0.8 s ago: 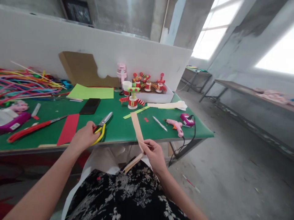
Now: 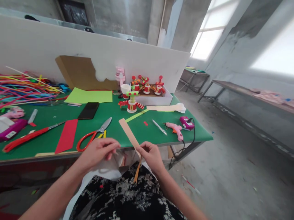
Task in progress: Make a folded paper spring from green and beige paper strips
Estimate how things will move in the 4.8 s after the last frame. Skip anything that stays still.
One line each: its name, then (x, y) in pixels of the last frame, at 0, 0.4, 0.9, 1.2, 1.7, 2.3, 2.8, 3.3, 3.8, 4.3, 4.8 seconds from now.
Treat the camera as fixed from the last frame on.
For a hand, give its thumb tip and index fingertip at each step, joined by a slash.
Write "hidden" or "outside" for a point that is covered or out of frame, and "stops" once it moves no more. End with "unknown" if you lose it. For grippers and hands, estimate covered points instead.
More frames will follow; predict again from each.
long beige paper strip: (136, 146) (128, 141) (85, 109) (107, 136) (102, 136) (104, 128) (105, 132) (116, 130) (121, 141) (117, 142) (116, 142)
long green paper strip: (142, 112) (142, 112) (142, 112) (138, 114) (136, 117) (135, 117) (140, 131) stops
pink hot glue gun: (176, 129) (176, 129) (176, 129) (176, 129) (176, 129) (176, 129) (176, 129) (176, 129) (176, 124) (157, 120) (153, 121)
left hand: (118, 145)/(117, 151) (93, 158)/(98, 151) (86, 100)/(88, 100) (114, 134)/(109, 143) (114, 116)/(112, 123) (120, 105)/(118, 106) (117, 110)/(114, 109) (131, 114)/(127, 115) (139, 125)/(137, 126) (137, 126)/(140, 126) (136, 127)/(141, 126)
right hand: (135, 147)/(138, 151) (126, 140)/(129, 146) (125, 154)/(127, 160) (136, 117)/(133, 116) (134, 118)/(132, 117) (118, 100)/(122, 106) (127, 117)/(128, 116) (180, 124)/(180, 127) (176, 129)/(179, 129) (156, 120)/(155, 125) (152, 124)/(150, 126)

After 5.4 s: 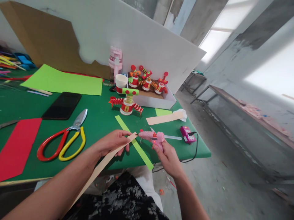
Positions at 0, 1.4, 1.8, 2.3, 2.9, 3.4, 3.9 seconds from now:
long beige paper strip: (101, 166) (101, 166) (101, 166) (102, 165) (101, 168) (102, 167) (104, 159)
pink hot glue gun: (155, 137) (154, 138) (154, 138) (156, 138) (156, 137) (162, 138) (187, 141)
left hand: (132, 142)/(137, 137) (132, 143)/(137, 137) (132, 142)/(137, 137) (133, 141)/(136, 136) (135, 139)/(132, 138) (133, 136)/(131, 134) (135, 135)/(130, 132)
right hand: (155, 144)/(149, 144) (155, 145)/(149, 141) (154, 145)/(149, 142) (156, 145)/(152, 145) (155, 141)/(153, 148) (163, 141)/(158, 149) (181, 143)/(181, 147)

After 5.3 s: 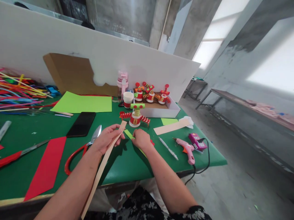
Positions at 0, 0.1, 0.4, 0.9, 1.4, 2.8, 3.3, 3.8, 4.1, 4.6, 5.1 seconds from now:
long beige paper strip: (103, 164) (103, 164) (103, 166) (103, 168) (102, 170) (105, 178) (106, 178) (106, 178) (106, 179) (110, 174) (119, 164)
long green paper strip: (142, 150) (130, 137) (134, 138) (133, 135) (132, 137) (136, 137) (135, 138) (135, 138) (135, 138) (152, 137) (149, 129)
left hand: (126, 130)/(122, 129) (126, 130)/(122, 129) (124, 129)/(120, 128) (124, 128)/(120, 129) (125, 129)/(121, 130) (135, 142)/(133, 140) (135, 142)/(134, 141) (136, 142)/(135, 140) (136, 143)/(135, 140) (130, 130)/(126, 135) (130, 127)/(128, 131)
right hand: (134, 139)/(133, 137) (134, 139)/(132, 140) (136, 139)/(135, 138) (136, 140)/(135, 140) (138, 140)/(136, 141) (135, 138)/(139, 137) (134, 138)/(136, 137) (134, 138)/(136, 138) (134, 138)/(136, 138) (127, 145)/(131, 143) (124, 126)/(125, 130)

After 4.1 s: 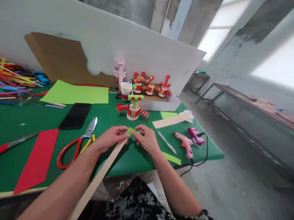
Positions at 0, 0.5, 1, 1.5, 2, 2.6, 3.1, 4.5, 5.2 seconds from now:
long beige paper strip: (102, 173) (105, 168) (115, 158) (120, 160) (121, 161) (121, 161) (129, 164) (74, 169) outside
long green paper strip: (133, 132) (151, 132) (148, 122) (144, 122) (145, 122) (143, 121) (145, 123) (139, 121) (131, 165)
left hand: (134, 137)/(133, 134) (127, 123)/(123, 128) (127, 120)/(125, 125) (128, 122)/(124, 126) (129, 124)/(124, 126) (127, 123)/(124, 126) (121, 125)/(123, 123) (124, 125)/(118, 121) (126, 210)/(118, 208)
right hand: (132, 132)/(134, 132) (123, 140)/(128, 137) (121, 118)/(122, 123) (124, 120)/(124, 122) (123, 121)/(124, 123) (124, 120)/(125, 122) (127, 119)/(130, 124) (124, 122)/(124, 125) (119, 210)/(122, 211)

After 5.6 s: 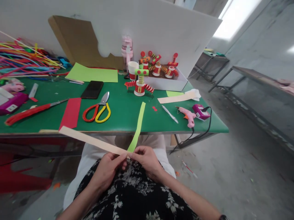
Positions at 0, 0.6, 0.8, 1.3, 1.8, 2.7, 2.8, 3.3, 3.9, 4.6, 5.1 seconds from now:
long beige paper strip: (96, 142) (99, 140) (101, 148) (132, 157) (135, 152) (136, 136) (138, 137) (136, 137) (130, 143) (129, 143) (133, 142)
long green paper strip: (139, 126) (142, 125) (141, 126) (141, 128) (137, 130) (136, 156) (134, 155) (123, 167) (127, 158) (127, 158) (125, 154)
left hand: (129, 152)/(128, 157) (135, 159)/(130, 164) (125, 156)/(121, 164) (138, 145)/(133, 152) (135, 149)/(137, 153) (122, 154)/(128, 160) (121, 149)/(124, 154) (137, 142)/(138, 144) (132, 149)/(131, 152) (133, 149)/(131, 153) (131, 152)/(130, 148)
right hand: (125, 155)/(132, 157) (133, 150)/(135, 155) (132, 153)/(135, 158) (133, 155)/(134, 158) (136, 148)/(137, 153) (147, 132)/(146, 134) (150, 128)/(149, 128) (138, 139)/(141, 140) (135, 149)/(131, 153) (134, 149)/(132, 152) (136, 148)/(132, 150)

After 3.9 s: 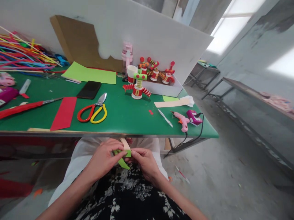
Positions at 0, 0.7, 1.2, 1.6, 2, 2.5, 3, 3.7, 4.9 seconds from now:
long beige paper strip: (125, 144) (124, 144) (128, 144) (122, 146) (121, 146) (122, 143) (131, 116) (128, 119) (120, 120)
long green paper strip: (121, 160) (121, 160) (119, 156) (121, 161) (122, 161) (121, 161) (119, 154) (98, 147) (120, 151)
left hand: (127, 150)/(125, 153) (127, 151)/(125, 155) (125, 154)/(125, 150) (127, 152)/(124, 156) (127, 153)/(124, 159) (127, 144)/(127, 142) (121, 112)/(119, 111) (87, 138)/(87, 132) (129, 144)/(126, 144)
right hand: (130, 151)/(125, 155) (129, 151)/(126, 154) (131, 150)/(127, 152) (127, 154)/(123, 158) (126, 155)/(123, 161) (127, 160)/(124, 165) (134, 142)/(133, 148) (128, 137)/(128, 142) (124, 143)/(124, 148)

